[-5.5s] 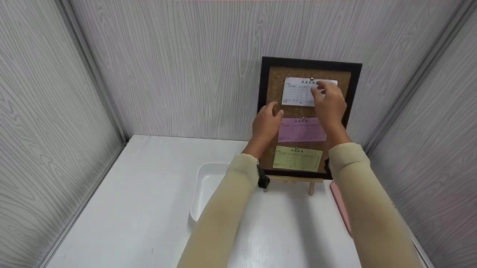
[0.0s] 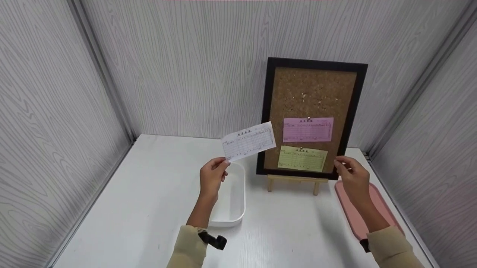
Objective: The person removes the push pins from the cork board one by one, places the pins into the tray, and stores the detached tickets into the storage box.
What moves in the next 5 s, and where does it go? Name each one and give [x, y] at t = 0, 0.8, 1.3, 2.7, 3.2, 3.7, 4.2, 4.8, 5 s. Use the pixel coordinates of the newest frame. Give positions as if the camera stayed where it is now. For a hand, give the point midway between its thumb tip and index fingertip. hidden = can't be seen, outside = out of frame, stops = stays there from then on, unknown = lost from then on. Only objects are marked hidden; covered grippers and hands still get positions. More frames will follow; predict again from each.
white paper ticket: hidden [230, 164] [221, 174] [224, 192] [224, 195] [219, 197] stops
small metal push pin: hidden [356, 186] [357, 199] [355, 204] [355, 205] [356, 208] stops

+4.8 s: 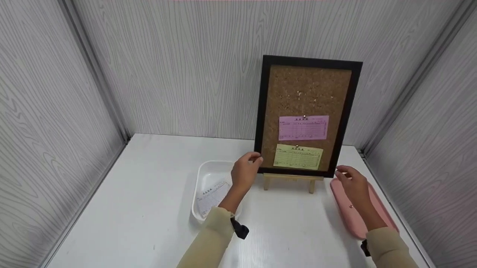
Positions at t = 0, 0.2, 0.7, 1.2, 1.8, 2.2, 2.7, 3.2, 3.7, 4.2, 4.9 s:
left hand: [258, 153] [264, 147] [273, 135] [275, 130] [277, 127] stops
right hand: [333, 166] [331, 159] [326, 144] [321, 136] [307, 123] [303, 117] stops

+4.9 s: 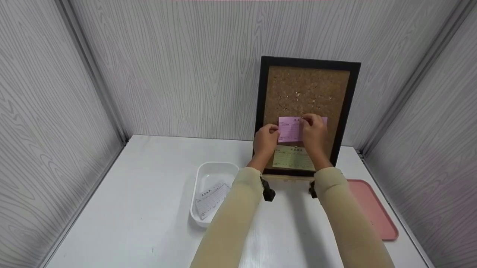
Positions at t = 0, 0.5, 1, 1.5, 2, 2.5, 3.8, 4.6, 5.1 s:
pink paper ticket: [298, 130] [298, 130] [299, 129] [292, 135] [280, 144] [260, 154] [221, 176] [215, 183] [211, 185]
small metal push pin: [301, 118] [301, 118] [302, 122] [304, 129] [309, 138] [322, 153] [350, 185] [353, 195] [358, 199]
left hand: [276, 126] [275, 126] [273, 126] [266, 134] [254, 145] [235, 158] [199, 181] [193, 186] [193, 185]
right hand: [299, 116] [299, 117] [298, 120] [301, 125] [305, 136] [317, 151] [346, 181] [350, 192] [354, 195]

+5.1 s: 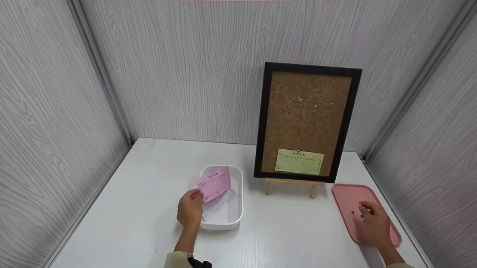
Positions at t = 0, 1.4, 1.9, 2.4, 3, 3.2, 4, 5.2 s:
pink paper ticket: [215, 185] [220, 195] stops
small metal push pin: [360, 204] [358, 212] [358, 213] [355, 218] stops
left hand: [197, 187] [209, 192] [211, 191] [222, 187] [236, 182] [241, 180] [262, 172] [276, 161]
right hand: [357, 200] [356, 207] [357, 210] [356, 210] [355, 200] [350, 196] [326, 186] [312, 172]

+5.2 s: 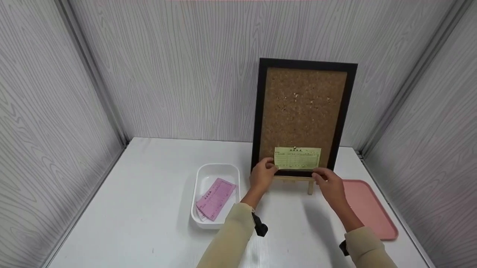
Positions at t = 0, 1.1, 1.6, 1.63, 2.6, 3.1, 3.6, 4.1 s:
right hand: [309, 168] [293, 148] [291, 145] stops

